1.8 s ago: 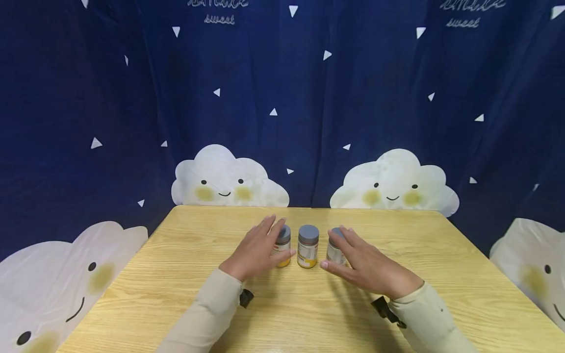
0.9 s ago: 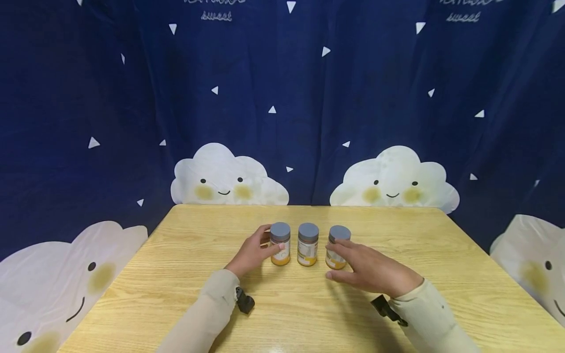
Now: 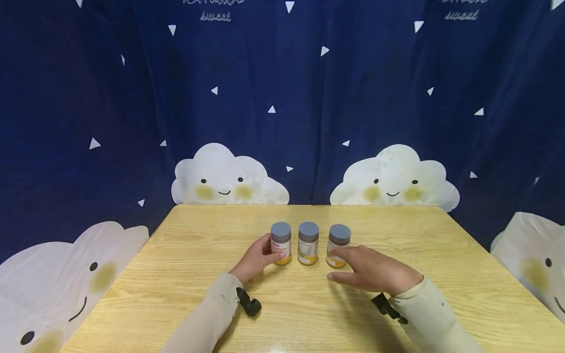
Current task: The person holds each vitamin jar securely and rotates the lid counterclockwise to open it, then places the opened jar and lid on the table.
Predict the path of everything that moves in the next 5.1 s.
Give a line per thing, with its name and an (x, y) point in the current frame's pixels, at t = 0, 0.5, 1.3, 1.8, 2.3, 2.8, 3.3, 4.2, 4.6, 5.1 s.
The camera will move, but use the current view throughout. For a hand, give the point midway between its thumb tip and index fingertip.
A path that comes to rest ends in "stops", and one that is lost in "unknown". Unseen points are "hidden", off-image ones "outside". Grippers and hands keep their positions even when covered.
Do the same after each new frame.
vitamin jar with white and yellow label: (281, 250) (283, 253) (291, 267) (304, 281) (316, 292) (317, 294) (316, 293) (314, 285) stops
gray jar lid with orange inside: (281, 230) (283, 234) (291, 248) (304, 261) (318, 271) (318, 271) (322, 270) (326, 270) stops
left hand: (286, 243) (288, 247) (295, 263) (309, 275) (321, 282) (322, 284) (321, 285) stops
right hand: (329, 265) (330, 265) (329, 267) (328, 270) (318, 273) (313, 275) (320, 274) (328, 270) stops

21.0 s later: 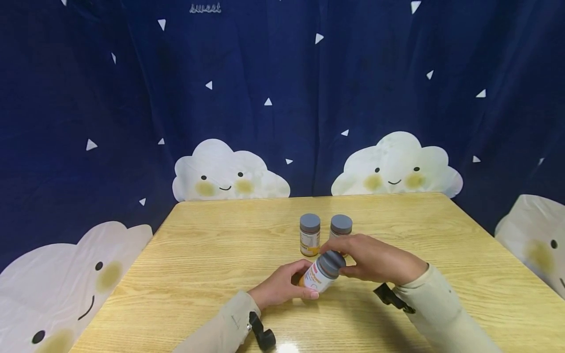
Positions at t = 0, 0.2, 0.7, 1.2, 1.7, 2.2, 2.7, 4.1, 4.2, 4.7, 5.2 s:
vitamin jar with white and yellow label: (318, 277) (318, 277) (318, 278) (318, 278) (317, 278) (318, 278) (319, 277) (279, 234) (279, 234) (277, 237) (275, 237)
gray jar lid with orange inside: (332, 263) (332, 263) (329, 263) (331, 262) (332, 262) (334, 260) (340, 254) (346, 268) (346, 269) (348, 274) (348, 275)
right hand: (331, 266) (328, 265) (329, 261) (327, 263) (329, 264) (332, 265) (338, 256) (348, 270) (349, 271) (355, 276) (354, 277)

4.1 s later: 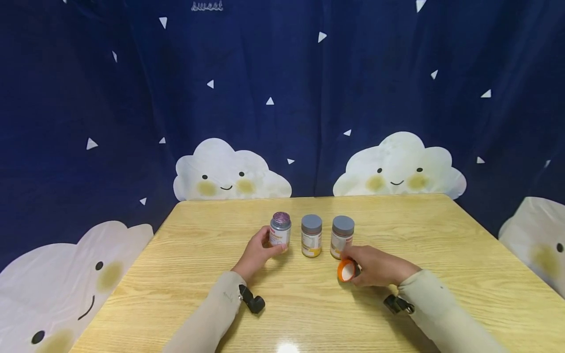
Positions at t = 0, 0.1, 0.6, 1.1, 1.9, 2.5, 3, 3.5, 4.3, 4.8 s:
left hand: (286, 237) (286, 237) (284, 240) (283, 240) (282, 238) (281, 237) (281, 237) (281, 236) (277, 218) (288, 208)

